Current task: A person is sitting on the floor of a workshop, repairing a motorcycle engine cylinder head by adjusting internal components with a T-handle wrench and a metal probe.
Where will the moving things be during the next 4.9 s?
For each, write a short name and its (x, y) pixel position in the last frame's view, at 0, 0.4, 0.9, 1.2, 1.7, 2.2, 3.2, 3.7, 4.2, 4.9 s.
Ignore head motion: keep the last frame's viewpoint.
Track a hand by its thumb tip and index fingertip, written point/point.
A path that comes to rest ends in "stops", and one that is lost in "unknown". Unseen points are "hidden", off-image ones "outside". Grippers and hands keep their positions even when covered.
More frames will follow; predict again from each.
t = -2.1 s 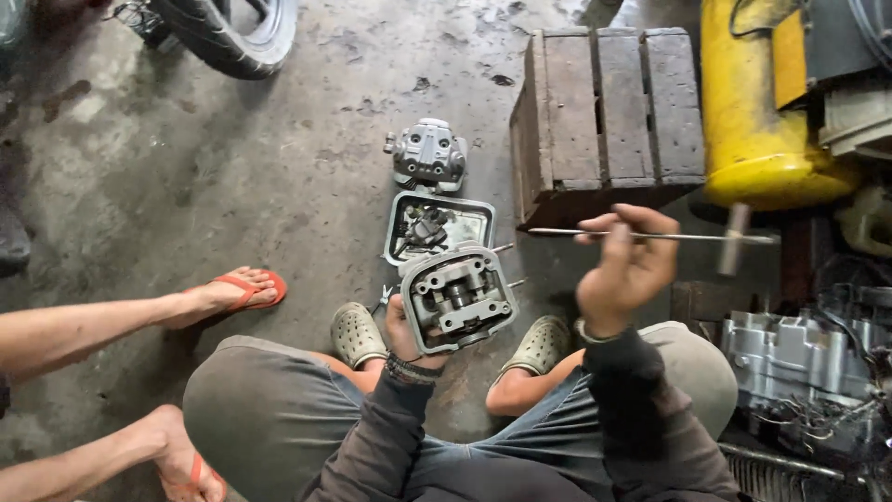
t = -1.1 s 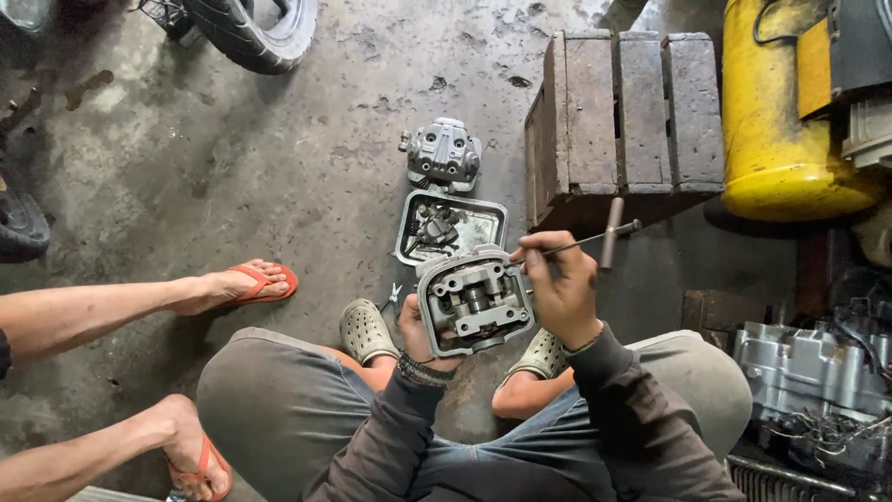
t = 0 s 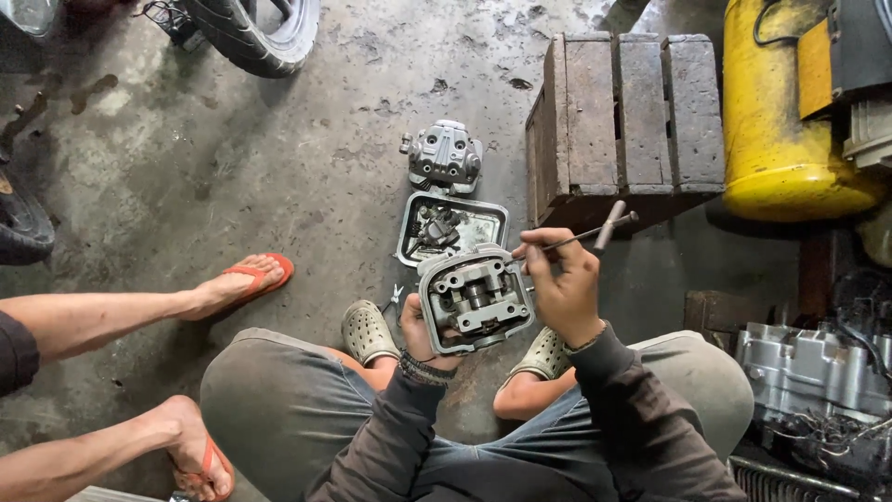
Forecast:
cylinder head with camshaft: (474, 300) (475, 298) (474, 297) (476, 297) (474, 297) (456, 272) (430, 322) (424, 303) (431, 310) (445, 331)
T-handle wrench: (581, 237) (596, 244) (587, 239) (596, 241) (594, 239) (634, 203) (539, 227) (617, 203) (579, 245) (473, 291)
left hand: (412, 293)/(458, 265) (412, 288)/(457, 259) (418, 291)/(459, 264) (414, 289)/(457, 264) (411, 283)/(448, 271) (385, 260)/(428, 240) (420, 375)/(403, 274) (413, 353)/(397, 258) (435, 349)/(398, 241) (442, 370)/(442, 264)
right hand: (530, 245)/(522, 240) (546, 245)/(536, 236) (537, 243)/(528, 236) (549, 243)/(538, 234) (548, 239)/(538, 230) (549, 209)/(541, 205) (523, 230)/(509, 221) (607, 196)/(599, 186) (530, 245)/(525, 230) (444, 290)/(432, 285)

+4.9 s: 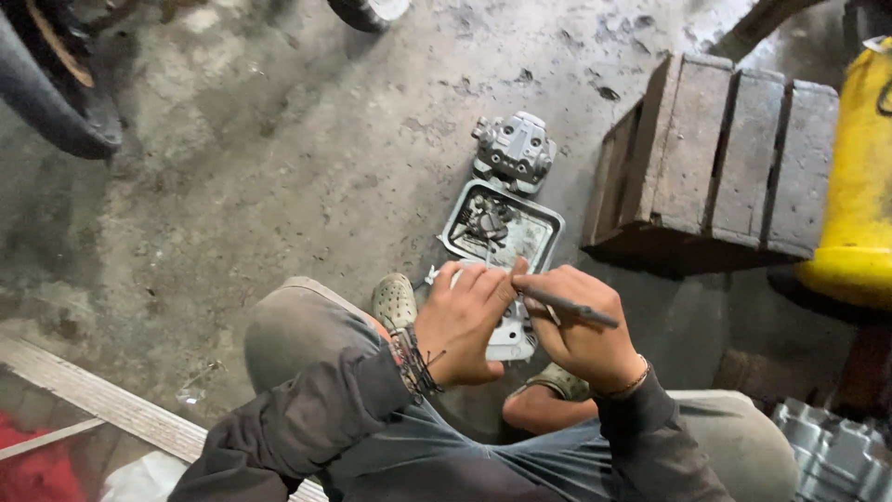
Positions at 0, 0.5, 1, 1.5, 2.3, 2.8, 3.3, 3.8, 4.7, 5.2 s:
cylinder head with camshaft: (507, 332) (489, 311) (490, 291) (498, 313) (491, 322) (500, 330) (504, 326) (504, 326) (504, 328) (498, 323)
T-handle wrench: (560, 303) (620, 281) (671, 291) (677, 333) (673, 329) (637, 304) (639, 298) (657, 296) stops
left hand: (491, 368)/(524, 265) (496, 355)/(475, 242) (475, 283)/(473, 243) (441, 285)/(479, 277) (431, 294)/(463, 300) (443, 281)/(481, 300) (444, 295)/(448, 318) (446, 294)/(486, 299) stops
right hand: (530, 294)/(516, 285) (579, 270)/(583, 258) (641, 272)/(634, 264) (640, 310)/(639, 294) (624, 306)/(626, 290) (588, 296)/(585, 281) (591, 294)/(586, 282) (615, 288)/(611, 276) (606, 290)/(599, 278) (608, 286)/(603, 276)

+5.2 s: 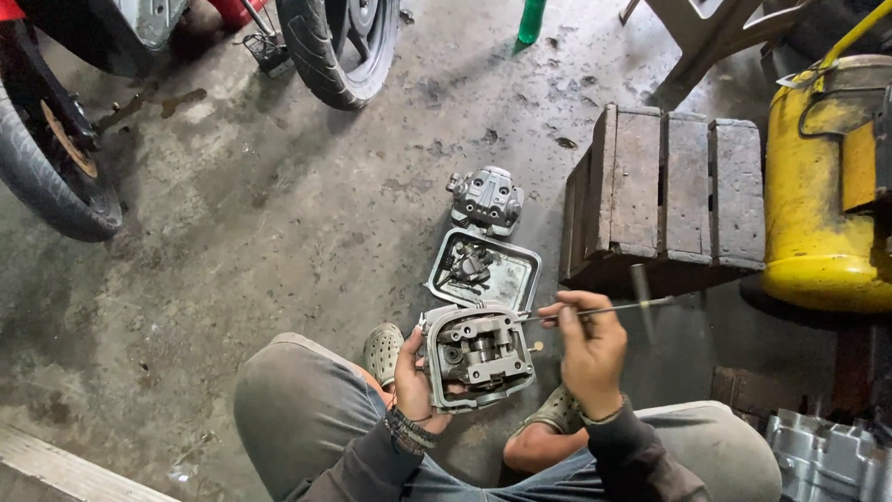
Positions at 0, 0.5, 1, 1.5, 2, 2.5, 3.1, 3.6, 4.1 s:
T-handle wrench: (605, 310) (590, 310) (594, 305) (601, 306) (592, 305) (590, 304) (599, 303) (642, 311) (622, 338)
right hand: (567, 307)/(562, 299) (547, 313)/(540, 304) (548, 310)/(547, 303) (560, 307)/(558, 298) (549, 306)/(545, 298) (546, 308)/(541, 301) (560, 302)/(554, 292) (607, 302)/(605, 290) (571, 322)/(566, 314)

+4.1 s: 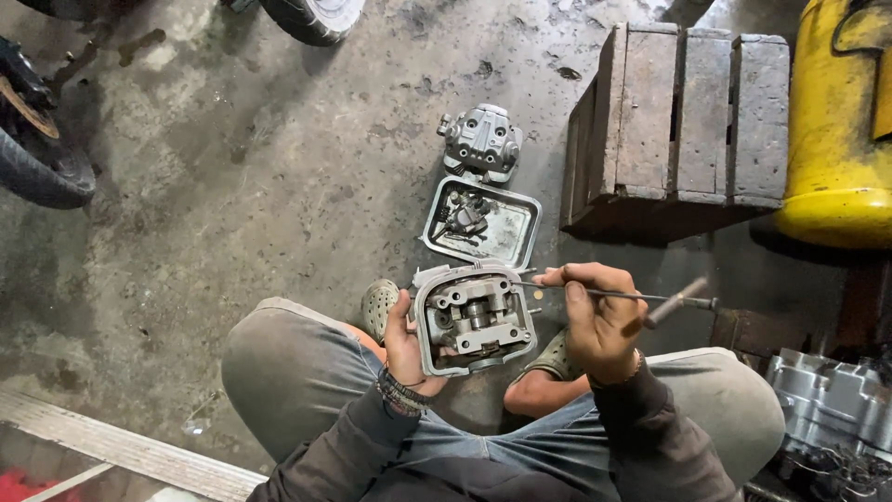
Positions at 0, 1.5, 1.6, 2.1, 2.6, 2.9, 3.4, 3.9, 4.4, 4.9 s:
T-handle wrench: (627, 296) (608, 264) (617, 263) (600, 263) (592, 265) (594, 263) (605, 268) (612, 264) (598, 268) (616, 265)
left hand: (403, 289)/(460, 283) (409, 291)/(463, 285) (407, 291)/(456, 283) (407, 283)/(464, 286) (408, 294)/(458, 294) (409, 295)/(461, 296) (414, 293)/(453, 306) stops
right hand: (570, 280)/(565, 270) (563, 268)/(559, 250) (570, 264)/(565, 248) (547, 268)/(540, 259) (537, 271)/(529, 263) (536, 271)/(530, 262) (546, 270)/(542, 261) (557, 265)/(554, 254) (538, 272)/(535, 265) (556, 265)/(550, 259)

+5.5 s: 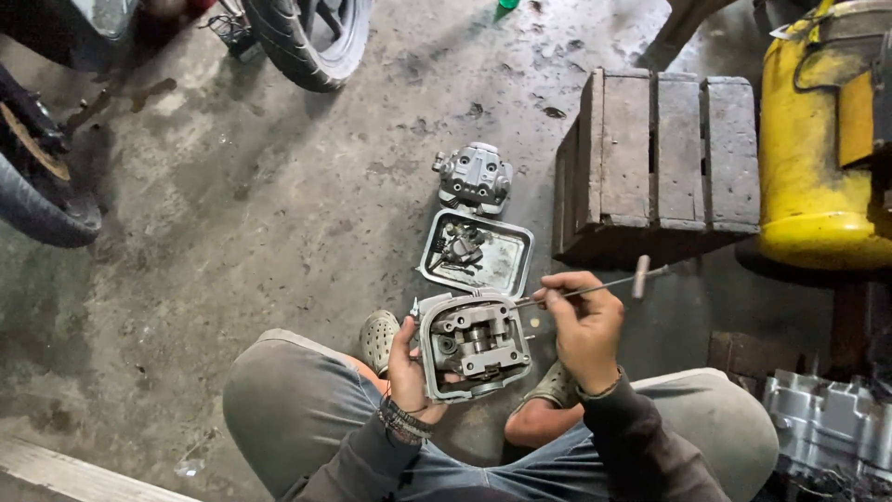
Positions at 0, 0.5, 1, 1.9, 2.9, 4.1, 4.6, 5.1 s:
T-handle wrench: (602, 286) (585, 285) (643, 298) (605, 305) (583, 295) (585, 282) (594, 287) (587, 284)
left hand: (413, 320)/(450, 328) (415, 319)/(462, 320) (409, 312)/(460, 308) (409, 324)/(460, 307) (414, 336)/(453, 330) stops
right hand: (551, 289)/(545, 284) (533, 294)/(526, 289) (589, 291)/(581, 286) (549, 305)/(543, 298) (522, 300)/(512, 298) (533, 295)/(520, 291) (538, 295)/(527, 289) (528, 297)/(519, 291)

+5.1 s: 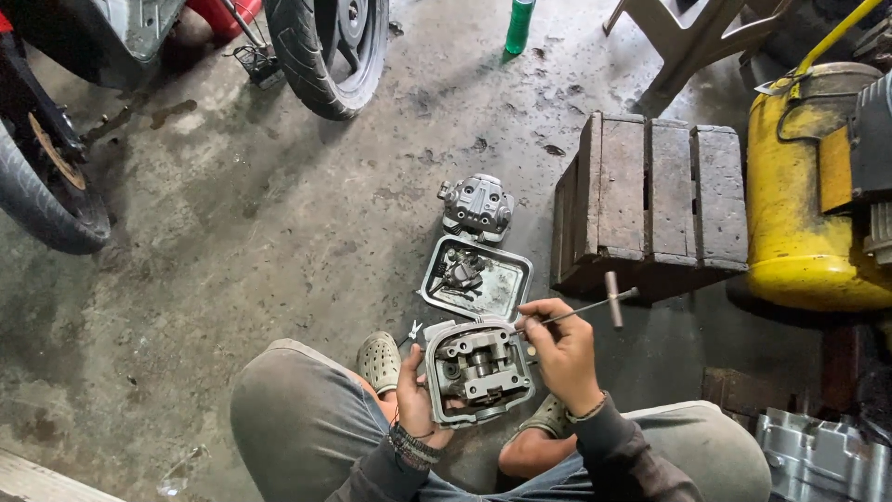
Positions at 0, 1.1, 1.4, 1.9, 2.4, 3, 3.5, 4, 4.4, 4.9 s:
T-handle wrench: (585, 308) (579, 307) (582, 310) (576, 309) (586, 309) (588, 308) (577, 313) (588, 306) (632, 323) (619, 327)
right hand: (529, 318)/(521, 312) (524, 320)/(515, 314) (526, 320)/(518, 314) (520, 320)/(512, 315) (530, 317)/(523, 308) (531, 317)/(526, 308) (519, 322)/(513, 316) (532, 315)/(522, 307) (576, 314)/(567, 307) (556, 316)/(547, 309)

